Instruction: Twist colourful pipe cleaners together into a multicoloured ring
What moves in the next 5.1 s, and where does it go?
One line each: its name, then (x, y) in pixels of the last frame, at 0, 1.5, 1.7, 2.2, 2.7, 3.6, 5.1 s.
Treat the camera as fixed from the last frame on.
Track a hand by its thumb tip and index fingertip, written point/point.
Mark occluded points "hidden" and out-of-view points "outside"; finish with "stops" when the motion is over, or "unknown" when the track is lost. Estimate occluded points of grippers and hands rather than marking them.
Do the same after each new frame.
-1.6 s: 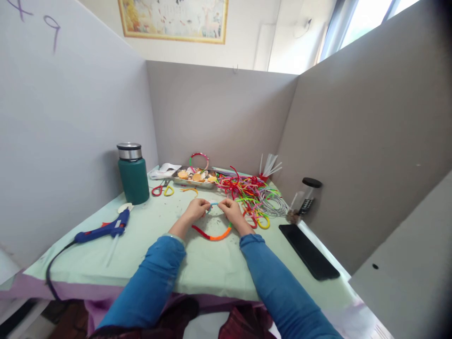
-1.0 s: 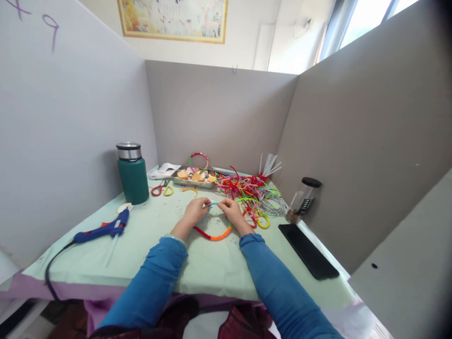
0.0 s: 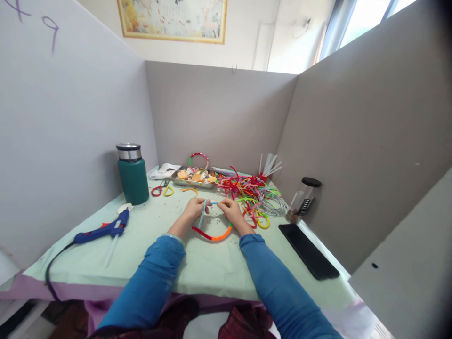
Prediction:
light blue pipe cleaner: (204, 211) (201, 196) (194, 199) (198, 205) (198, 206) (210, 205) hidden
left hand: (212, 200)/(210, 209) (210, 204)/(212, 200) (209, 205)/(212, 201) (208, 205)/(212, 203) stops

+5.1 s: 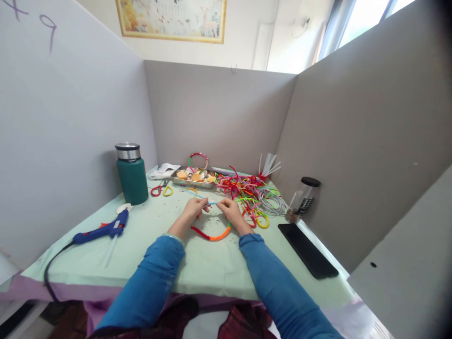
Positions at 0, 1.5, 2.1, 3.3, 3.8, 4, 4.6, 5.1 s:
light blue pipe cleaner: hidden (197, 200) (199, 204) (210, 206) (209, 208) (208, 210) (202, 196) (198, 196)

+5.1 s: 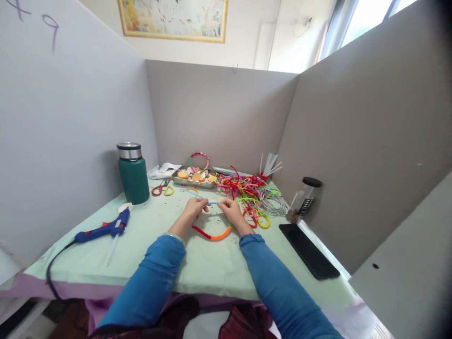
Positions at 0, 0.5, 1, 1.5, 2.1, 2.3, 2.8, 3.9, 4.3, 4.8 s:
light blue pipe cleaner: (198, 196) (199, 192) (198, 198) (200, 201) (209, 201) (209, 201) (210, 202) (211, 215) (213, 214) (202, 197)
left hand: (208, 199)/(208, 209) (210, 202)/(210, 201) (206, 204)/(208, 200) (205, 203)/(208, 202) (205, 202)/(207, 202) (205, 202)/(208, 201) (207, 204)/(208, 205) stops

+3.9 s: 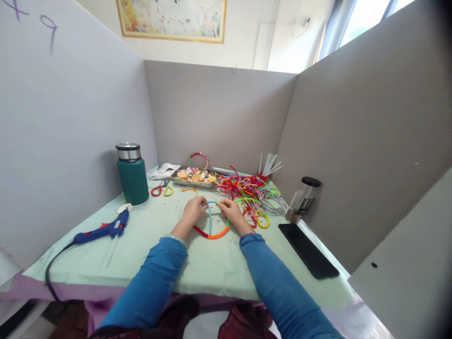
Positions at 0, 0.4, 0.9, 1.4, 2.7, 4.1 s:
light blue pipe cleaner: (210, 215) (213, 214) (201, 197) (198, 198) (209, 202) (207, 211)

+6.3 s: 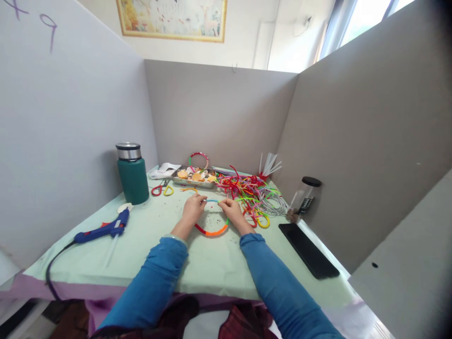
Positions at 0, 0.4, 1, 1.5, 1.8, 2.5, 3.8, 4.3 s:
light blue pipe cleaner: (209, 201) (209, 201) (210, 197) (208, 202) (209, 205) (212, 209) (205, 194) (200, 196)

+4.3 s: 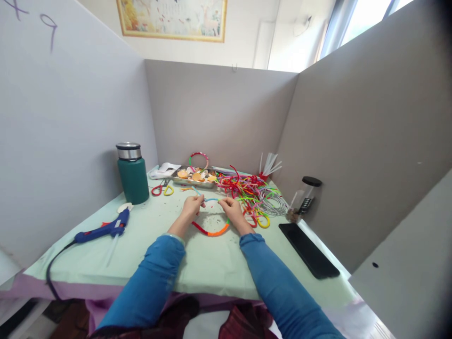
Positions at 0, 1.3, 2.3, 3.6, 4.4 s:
light blue pipe cleaner: (201, 196) (209, 198) (207, 206) (208, 199) (206, 200)

